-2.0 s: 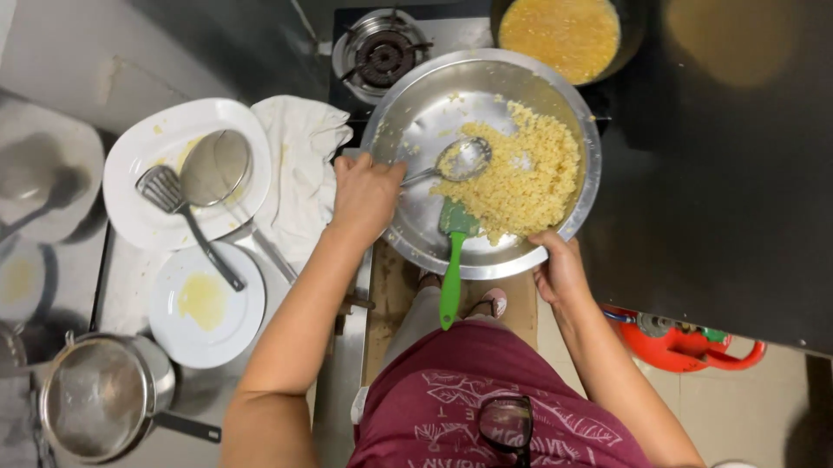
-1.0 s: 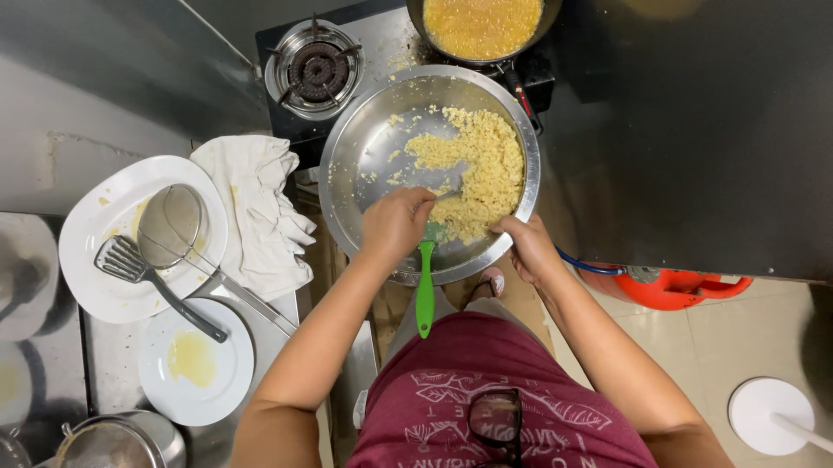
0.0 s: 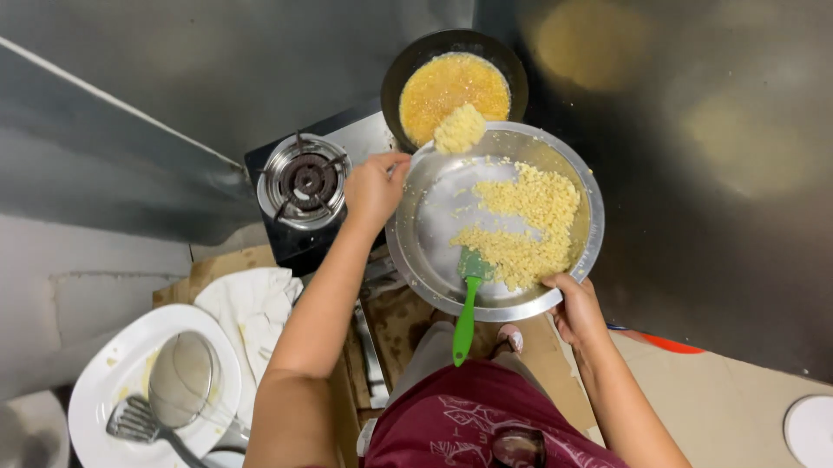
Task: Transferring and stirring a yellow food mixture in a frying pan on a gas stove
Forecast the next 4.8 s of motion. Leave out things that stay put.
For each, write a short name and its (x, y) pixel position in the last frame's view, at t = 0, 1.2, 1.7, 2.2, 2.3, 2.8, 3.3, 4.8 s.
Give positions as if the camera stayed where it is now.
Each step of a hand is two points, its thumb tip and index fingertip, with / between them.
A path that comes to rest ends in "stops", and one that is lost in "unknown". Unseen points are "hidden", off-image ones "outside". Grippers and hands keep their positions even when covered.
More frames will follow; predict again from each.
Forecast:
large steel mixing bowl: (495, 221) (502, 228) (483, 240) (485, 240) (490, 239) (489, 229) (500, 226) (523, 233)
metal serving spoon: (429, 147) (464, 209) (502, 205) (465, 222) (487, 240) (517, 261) (462, 207) (419, 84)
green silicone spatula: (469, 302) (455, 311) (448, 332) (452, 341) (455, 338) (444, 334) (453, 303) (462, 298)
left hand: (405, 165)/(407, 161) (434, 234)/(436, 227) (454, 210)/(466, 211) (415, 239)/(428, 228) (431, 260)/(443, 250) (476, 271)/(490, 262) (426, 229)/(438, 219) (393, 130)/(402, 118)
right hand: (548, 280)/(552, 272) (552, 297)/(556, 287) (542, 302)/(545, 293) (539, 297)/(543, 294) (540, 298)/(543, 291) (541, 291)/(544, 283) (549, 292)/(555, 284) (566, 302)/(576, 297)

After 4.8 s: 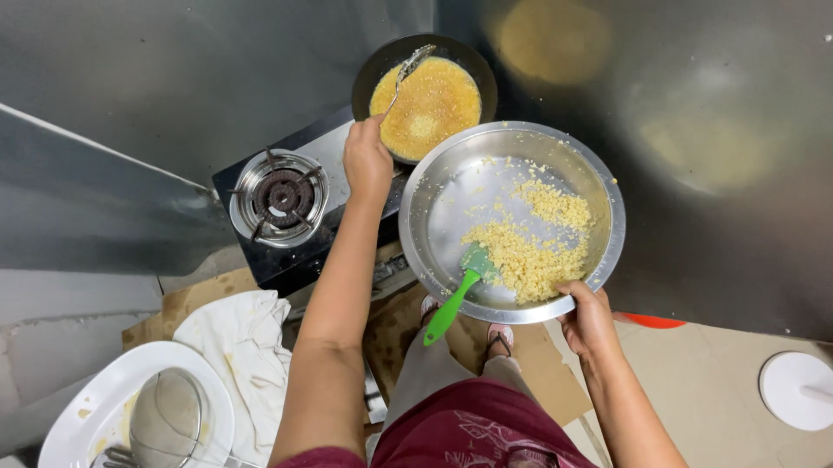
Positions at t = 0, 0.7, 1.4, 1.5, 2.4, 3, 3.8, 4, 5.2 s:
large steel mixing bowl: (512, 222) (504, 207) (470, 348) (468, 362) outside outside outside outside hidden
metal serving spoon: (398, 83) (410, 142) (429, 378) (426, 396) outside outside outside hidden hidden
green silicone spatula: (458, 294) (446, 280) (483, 457) outside outside outside outside hidden hidden
black slotted turner: (120, 459) (120, 459) (120, 459) (120, 459) (120, 459) (120, 459) (181, 451) (178, 443) (399, 145)
left hand: (375, 132)/(382, 119) (379, 179)/(386, 167) (421, 415)/(412, 400) (418, 436)/(409, 419) outside outside outside outside (400, 204)/(388, 195)
right hand: (560, 285)/(568, 280) (553, 274)/(559, 266) (552, 362)/(546, 340) (551, 372)/(543, 348) outside outside outside/(476, 460) (549, 390)/(540, 362) (515, 203)/(536, 180)

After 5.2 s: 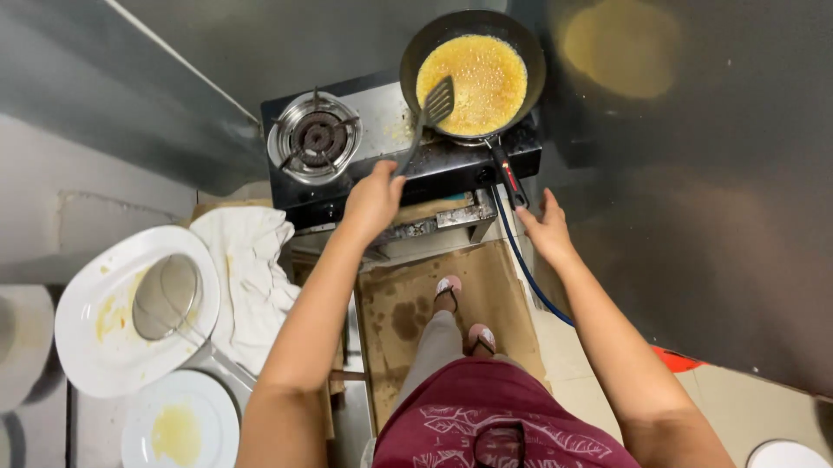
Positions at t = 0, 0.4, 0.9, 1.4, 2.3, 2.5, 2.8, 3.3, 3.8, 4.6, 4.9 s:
black slotted turner: (420, 125) (438, 124) (458, 74) (467, 70) (434, 123) (450, 114) (450, 93) (454, 94) (452, 91) (478, 97) (453, 110)
left hand: (403, 180)/(396, 169) (414, 154)/(414, 151) (431, 108)/(432, 102) (445, 106)/(444, 104) (403, 140)/(405, 145) (421, 144)/(423, 145) (429, 132)/(431, 130) (439, 132)/(438, 128) (442, 128)/(439, 126) (464, 130)/(460, 133) (446, 145)/(443, 150)
right hand: (516, 209)/(546, 193) (511, 200)/(525, 175) (512, 203)/(523, 181) (511, 204)/(522, 182) (508, 205)/(519, 183) (508, 206)/(519, 183) (509, 206)/(519, 183) (511, 208)/(522, 185) (512, 220)/(521, 189) (517, 227)/(528, 200) (534, 253)/(551, 228)

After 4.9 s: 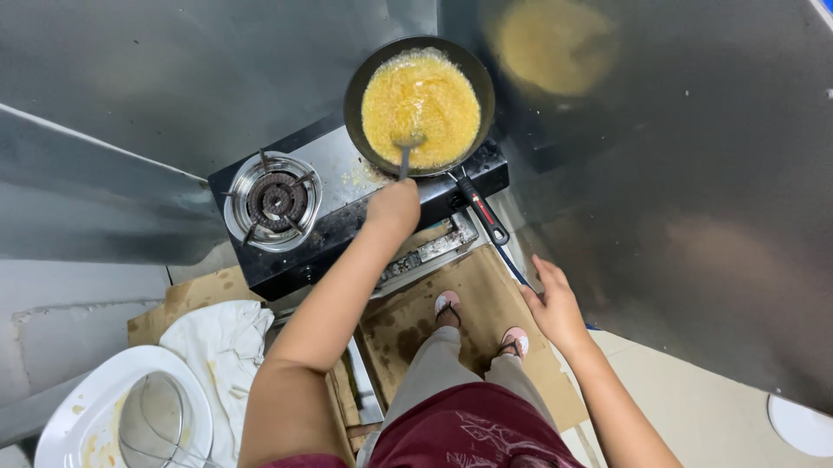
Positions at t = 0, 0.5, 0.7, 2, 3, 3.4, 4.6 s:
black slotted turner: (406, 153) (405, 150) (418, 133) (409, 93) (387, 176) (403, 133) (378, 170)
left hand: (407, 192)/(406, 195) (398, 198)/(402, 187) (393, 178)/(406, 164) (394, 134)/(401, 122) (354, 202)/(364, 202) (380, 168)/(389, 160) (349, 210)/(363, 199)
right hand: (522, 287)/(532, 256) (534, 348)/(545, 325) (533, 353)/(543, 330) (562, 408)/(575, 395) (563, 401)/(575, 386) (561, 411)/(574, 398) (565, 403)/(576, 388)

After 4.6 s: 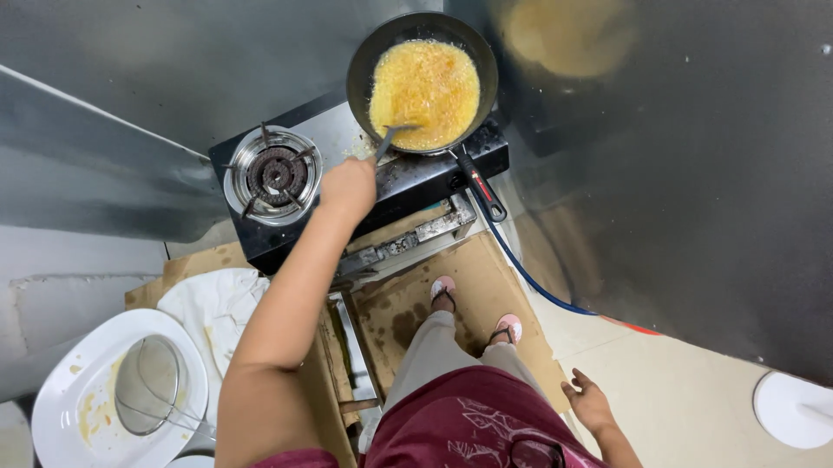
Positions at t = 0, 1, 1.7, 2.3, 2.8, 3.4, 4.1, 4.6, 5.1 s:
black slotted turner: (388, 139) (412, 119) (392, 98) (393, 129) (396, 130) (326, 183) outside outside outside
left hand: (358, 178)/(371, 168) (400, 163)/(404, 147) (391, 173)/(383, 151) (391, 182)/(384, 164) (396, 186)/(389, 170) (337, 249)/(341, 232) outside/(193, 452) outside outside
right hand: (562, 380)/(573, 367) (559, 387)/(571, 376) (560, 379)/(572, 368) (563, 384)/(574, 373) (562, 378)/(574, 365) (564, 340)/(565, 321) (564, 347)/(559, 357) (482, 445)/(470, 417) outside

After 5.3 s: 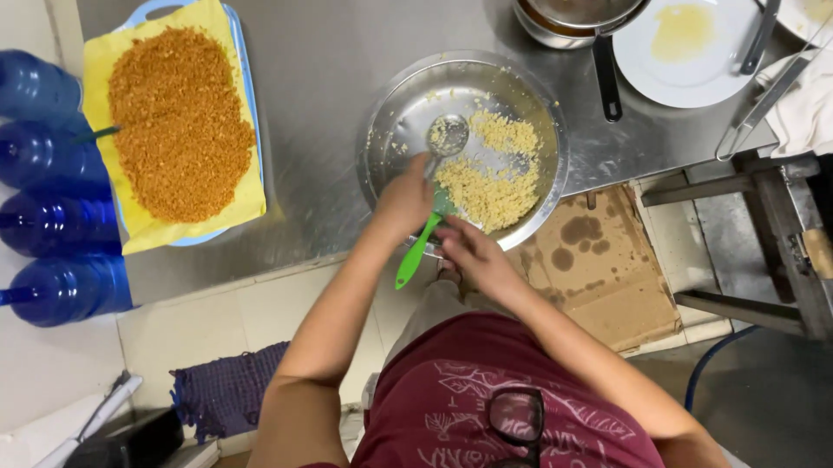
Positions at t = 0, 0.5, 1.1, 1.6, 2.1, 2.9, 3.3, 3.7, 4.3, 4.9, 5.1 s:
metal serving spoon: (437, 153) (479, 155) (517, 175) (536, 176) (541, 186) (532, 189) (558, 176) (551, 178) (665, 114) (628, 103) (628, 103)
green silicone spatula: (420, 242) (431, 223) (478, 196) (473, 188) (499, 204) (503, 193) (481, 184) (479, 183) (430, 172) (383, 179) (386, 138)
left hand: (433, 190)/(430, 161) (426, 261)/(421, 230) (466, 231)/(469, 203) (471, 234)/(466, 209) (480, 242)/(493, 200) (475, 235)/(494, 195) (467, 224)/(477, 183) (459, 228)/(469, 192) (418, 211)/(414, 191) (373, 205)/(371, 201) (366, 160)/(368, 160)
right hand: (437, 245)/(437, 219) (497, 211)/(486, 210) (542, 228)/(536, 226) (560, 232)/(552, 234) (582, 229)/(578, 211) (578, 233)/(577, 217) (597, 227)/(592, 207) (585, 236)/(580, 217) (643, 168)/(656, 151) (569, 183)/(569, 180) (514, 199)/(529, 205)

